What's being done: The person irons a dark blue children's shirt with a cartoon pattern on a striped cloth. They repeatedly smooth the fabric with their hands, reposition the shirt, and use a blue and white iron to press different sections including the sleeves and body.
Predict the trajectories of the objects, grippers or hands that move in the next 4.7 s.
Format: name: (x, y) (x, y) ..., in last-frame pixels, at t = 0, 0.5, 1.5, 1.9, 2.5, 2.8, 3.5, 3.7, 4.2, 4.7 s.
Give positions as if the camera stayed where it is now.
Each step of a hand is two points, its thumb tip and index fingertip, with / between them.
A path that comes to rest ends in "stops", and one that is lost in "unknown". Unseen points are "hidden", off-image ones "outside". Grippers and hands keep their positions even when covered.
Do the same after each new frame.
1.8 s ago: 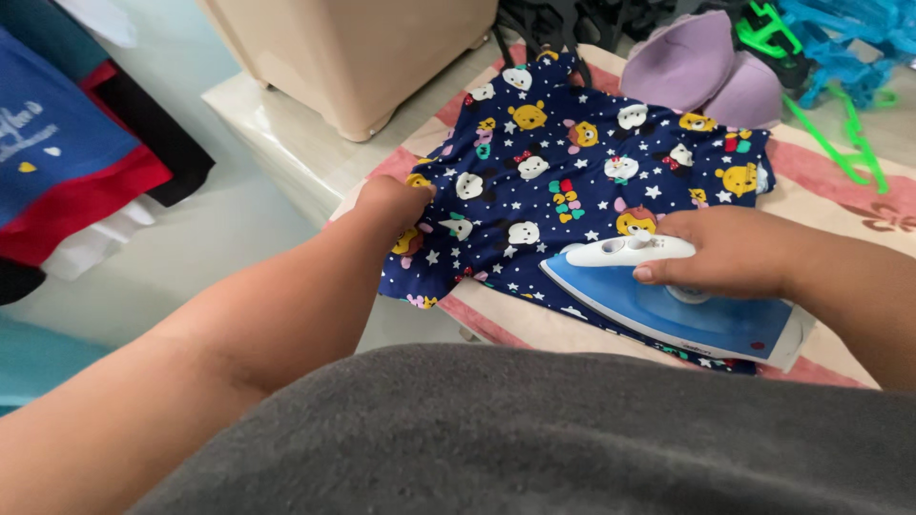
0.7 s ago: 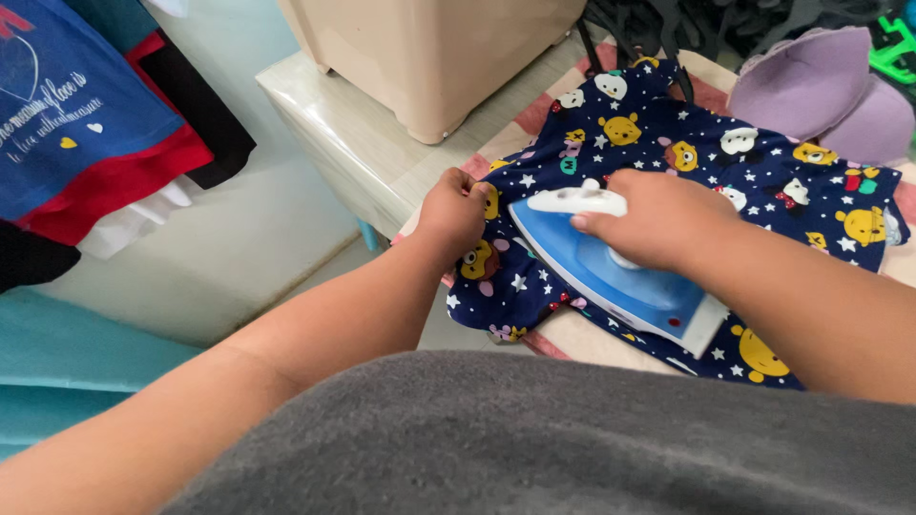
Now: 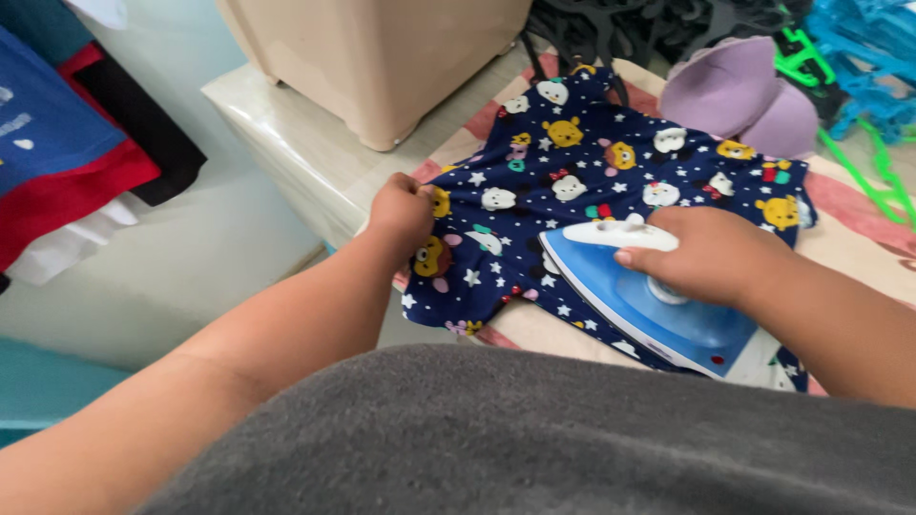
blue and white iron: (658, 296) (694, 300) (685, 294) (739, 320) (742, 312) (755, 325) (823, 369) (824, 368) (724, 335) (741, 349)
dark blue cartoon shirt: (604, 205) (597, 214) (604, 202) (605, 220) (619, 229) (619, 229) (621, 236) (622, 232) (633, 223) (610, 223)
left hand: (428, 189)/(417, 191) (427, 186)/(417, 193) (427, 187)/(418, 192) (439, 198)/(422, 186) (538, 289)/(550, 303) (562, 288)/(574, 303) (534, 261)/(532, 288) (500, 250)/(497, 276) (486, 248)/(465, 262) (428, 238)/(429, 242)
right hand: (622, 258)/(645, 247) (662, 260)/(684, 239) (652, 250)/(674, 239) (709, 276)/(744, 247) (708, 269)/(724, 246) (723, 290)/(727, 265) (785, 347)/(781, 301) (791, 349)/(777, 307) (687, 309)/(684, 261) (701, 329)/(696, 269)

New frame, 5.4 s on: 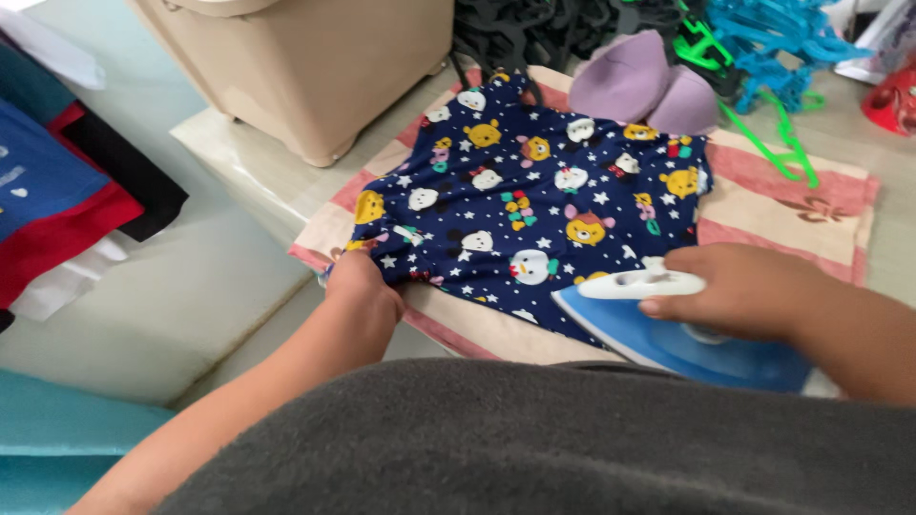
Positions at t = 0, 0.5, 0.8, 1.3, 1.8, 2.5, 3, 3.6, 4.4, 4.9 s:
blue and white iron: (690, 332) (827, 332) (770, 311) (753, 302) (737, 290) (687, 272) (657, 249) (721, 274) (550, 241) (556, 241)
dark blue cartoon shirt: (521, 210) (540, 223) (540, 217) (531, 212) (524, 207) (516, 197) (517, 196) (525, 196) (508, 176) (492, 184)
left hand: (353, 243)/(365, 260) (465, 272)/(467, 286) (470, 265)/(469, 274) (448, 226)/(456, 236) (419, 225)/(446, 234) (405, 220)/(437, 220) (405, 220)/(434, 221) (367, 208)/(376, 206) (297, 232)/(317, 236) (308, 180)/(308, 171)
right hand: (648, 310)/(664, 276) (779, 279)/(807, 273) (726, 266)/(748, 239) (711, 261)/(732, 237) (694, 247)/(717, 224) (643, 242)/(656, 207) (616, 220)/(630, 191) (680, 251)/(693, 210) (495, 219)/(520, 192) (510, 221)/(534, 190)

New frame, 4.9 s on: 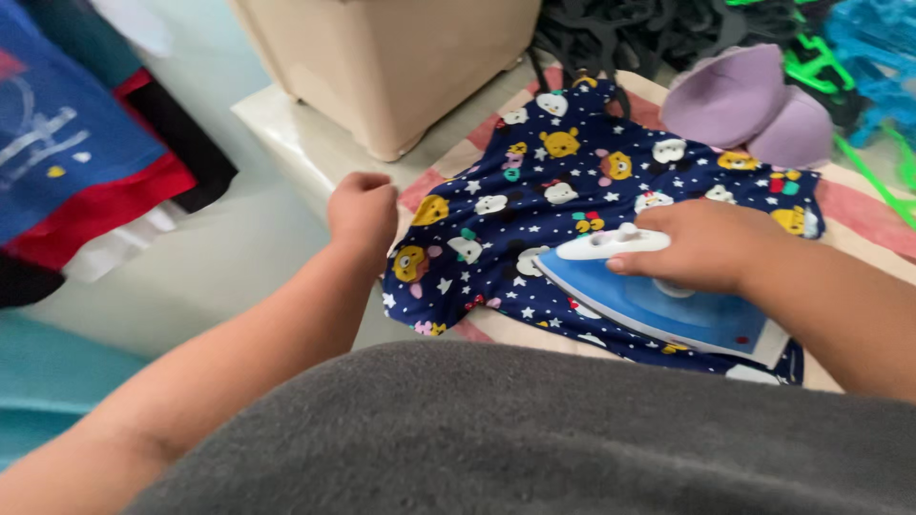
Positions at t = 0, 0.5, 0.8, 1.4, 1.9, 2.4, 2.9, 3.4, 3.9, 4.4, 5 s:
blue and white iron: (666, 293) (697, 305) (642, 283) (544, 247) (564, 253) (586, 254) (621, 269) (782, 325) (734, 298) (729, 303) (607, 225)
dark blue cartoon shirt: (594, 219) (597, 231) (590, 207) (581, 162) (583, 163) (568, 176) (581, 186) (598, 232) (610, 233) (598, 226) (550, 234)
left hand: (388, 192)/(386, 180) (464, 193)/(445, 192) (450, 185)/(442, 188) (449, 190)/(443, 191) (449, 190)/(444, 193) (448, 186)/(445, 194) (450, 188)/(445, 192) (441, 197)/(430, 191) (503, 188)/(495, 179) (497, 182)/(492, 152) (450, 192)/(450, 165)
right hand: (617, 267)/(639, 227) (654, 278)/(682, 241) (594, 252)/(629, 223) (498, 211)/(540, 191) (515, 215)/(556, 189) (534, 220)/(581, 186) (571, 232)/(620, 194) (731, 275)/(784, 245) (685, 255)/(728, 217) (682, 266)/(724, 253) (560, 185)/(603, 162)

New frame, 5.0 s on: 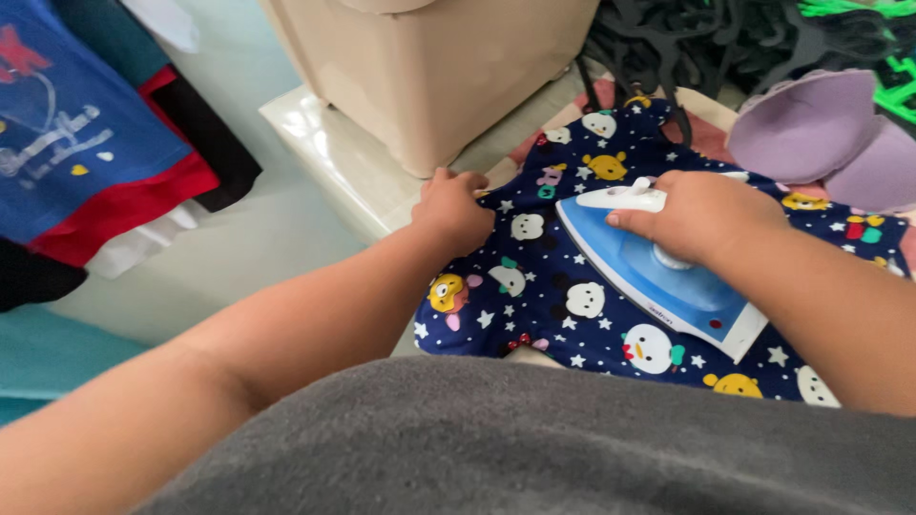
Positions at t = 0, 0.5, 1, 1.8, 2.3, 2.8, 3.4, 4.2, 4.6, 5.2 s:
blue and white iron: (661, 267) (714, 329) (673, 314) (632, 310) (600, 301) (744, 343) (700, 329) (678, 326) (655, 320) (735, 330)
dark blue cartoon shirt: (601, 279) (633, 238) (638, 215) (629, 207) (620, 196) (640, 244) (634, 235) (631, 230) (631, 220) (640, 233)
left hand: (484, 217)/(484, 186) (469, 245)/(454, 238) (469, 230)/(460, 232) (464, 227)/(450, 235) (463, 234)/(451, 240) (464, 232)/(445, 241) (462, 230)/(441, 248) stops
right hand: (613, 221)/(658, 194) (659, 292)/(706, 245) (616, 274)/(663, 234) (576, 274)/(621, 251) (540, 261)/(584, 219) (690, 306)/(739, 271) (644, 291)/(685, 258) (618, 294)/(655, 246) (597, 284)/(638, 252) (678, 287)/(718, 249)

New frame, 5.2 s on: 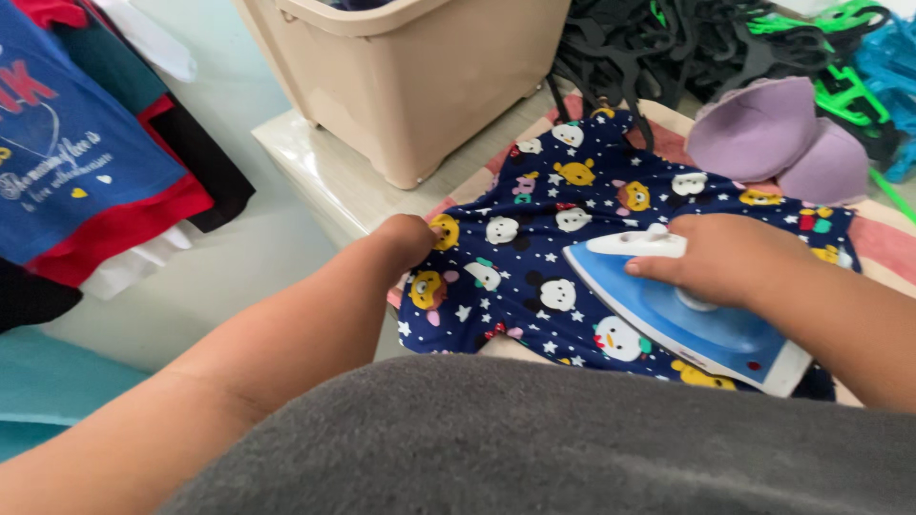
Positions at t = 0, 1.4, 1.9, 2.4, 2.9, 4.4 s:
blue and white iron: (687, 308) (566, 277) (599, 280) (703, 318) (743, 329) (892, 388)
dark blue cartoon shirt: (608, 232) (597, 185) (599, 195) (605, 235) (603, 244) (607, 274)
left hand: (442, 229)/(425, 247) (441, 226)/(434, 231) (439, 225)/(437, 230) (446, 224)/(433, 241) (462, 205)/(433, 198) (494, 247)/(492, 200)
right hand: (632, 269)/(670, 237) (507, 247)/(547, 219) (539, 247)/(581, 217) (650, 281)/(694, 238) (695, 296)/(739, 252) (880, 357)/(904, 360)

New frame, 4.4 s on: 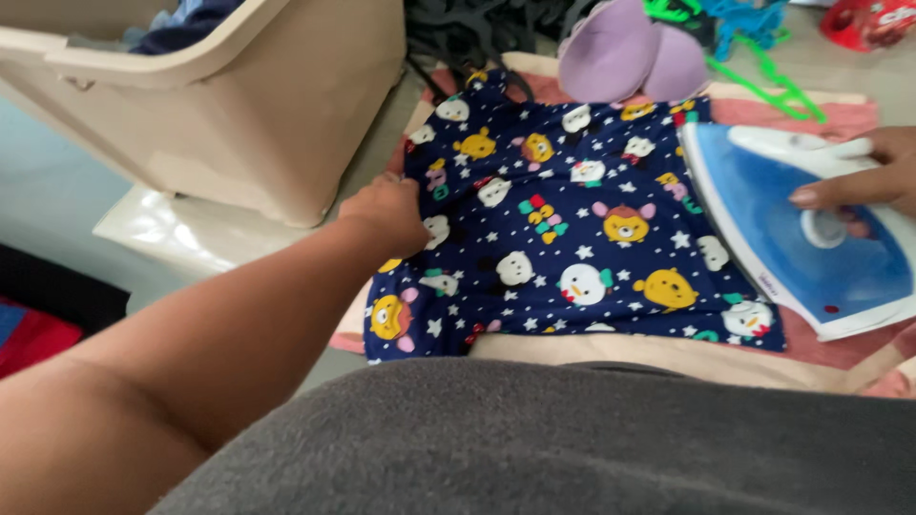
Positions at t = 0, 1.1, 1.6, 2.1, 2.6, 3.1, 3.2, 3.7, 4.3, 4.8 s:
blue and white iron: (811, 226) (908, 94) outside outside stops
pink striped cloth: (673, 358) (673, 358) (673, 358) (673, 358) (673, 358) (677, 376) (673, 376) (807, 307) (788, 305) (788, 325)
left hand: (434, 240)/(412, 194) (755, 258)/(734, 194) (768, 260)/(748, 192) (761, 282)/(751, 214) (718, 350)/(724, 285) (756, 371)/(787, 303) (789, 401)/(807, 341) outside outside outside
right hand: (794, 204)/(811, 199) outside outside outside outside outside outside outside outside outside

